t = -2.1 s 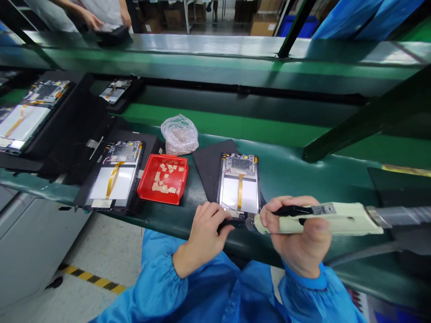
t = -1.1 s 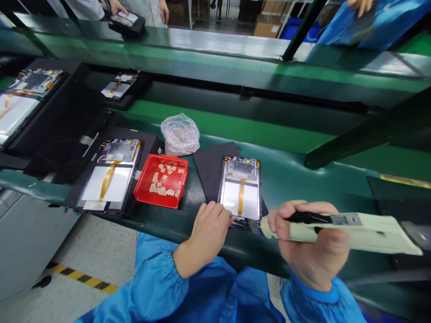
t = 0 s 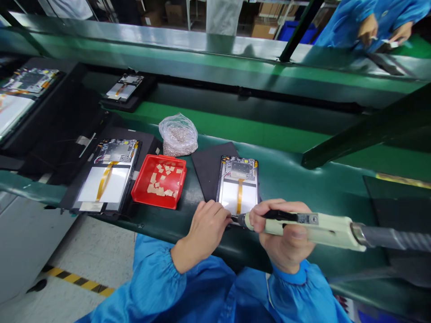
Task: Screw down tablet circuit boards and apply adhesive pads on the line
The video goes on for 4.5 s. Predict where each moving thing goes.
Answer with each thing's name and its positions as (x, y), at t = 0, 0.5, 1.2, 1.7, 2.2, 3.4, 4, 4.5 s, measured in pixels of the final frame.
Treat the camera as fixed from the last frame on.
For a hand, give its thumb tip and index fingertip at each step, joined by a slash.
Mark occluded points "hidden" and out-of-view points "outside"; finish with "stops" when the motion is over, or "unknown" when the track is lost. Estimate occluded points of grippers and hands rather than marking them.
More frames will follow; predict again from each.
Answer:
cream electric screwdriver: (304, 227) (318, 232) (332, 242) (329, 240) (336, 247) (339, 258) (340, 266) (341, 267)
left hand: (229, 217)/(229, 219) (226, 219)/(226, 222) (232, 219)/(235, 223) stops
right hand: (296, 227)/(278, 210) (324, 237)/(291, 214) (328, 240)/(298, 217) (322, 240)/(300, 217) (323, 247)/(299, 221) (336, 266)/(303, 230) (339, 272)/(304, 233) (342, 278)/(307, 236)

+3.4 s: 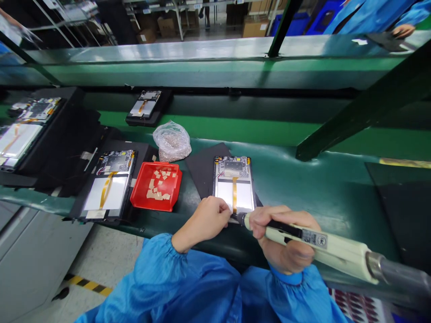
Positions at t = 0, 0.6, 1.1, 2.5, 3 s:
cream electric screwdriver: (310, 241) (311, 249) (311, 250) (315, 239) (316, 229)
right hand: (306, 249)/(280, 219) (309, 254)/(281, 222) (311, 260)/(283, 224) (324, 241)/(290, 217) (324, 225)/(292, 213)

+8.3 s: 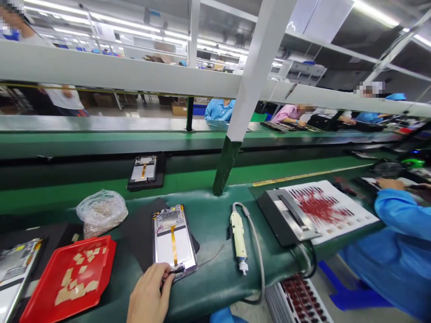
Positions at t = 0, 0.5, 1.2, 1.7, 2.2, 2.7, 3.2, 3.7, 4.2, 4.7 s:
black tweezers: hidden hidden (191, 278) (197, 269) (195, 266) (195, 265) (196, 263) (197, 263) (195, 274) (195, 279)
left hand: (169, 273)/(169, 274) (168, 269)/(172, 270) (168, 264)/(172, 264) stops

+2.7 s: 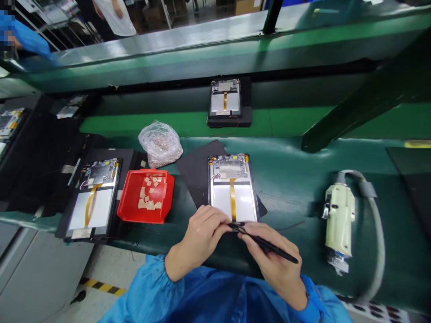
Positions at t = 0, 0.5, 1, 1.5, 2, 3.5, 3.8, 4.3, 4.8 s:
black tweezers: (269, 245) (271, 244) (271, 243) (268, 256) (266, 259) (267, 249) stops

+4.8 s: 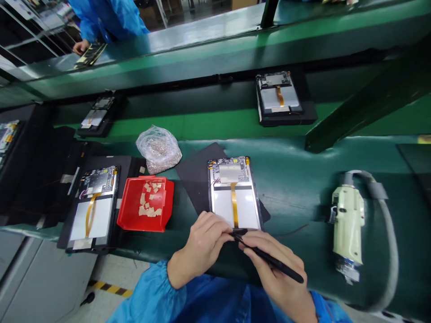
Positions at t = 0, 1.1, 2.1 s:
black tweezers: (271, 260) (271, 251) (286, 254)
right hand: (249, 249)/(244, 245) (249, 244)/(244, 241) (274, 250)/(267, 246)

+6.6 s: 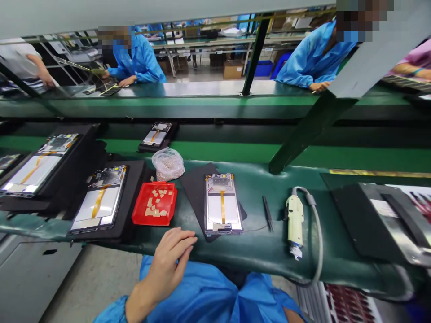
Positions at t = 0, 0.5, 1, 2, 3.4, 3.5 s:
left hand: (187, 245)/(197, 240) (205, 238)/(213, 228) (220, 227)/(222, 227) (220, 224)/(221, 226) stops

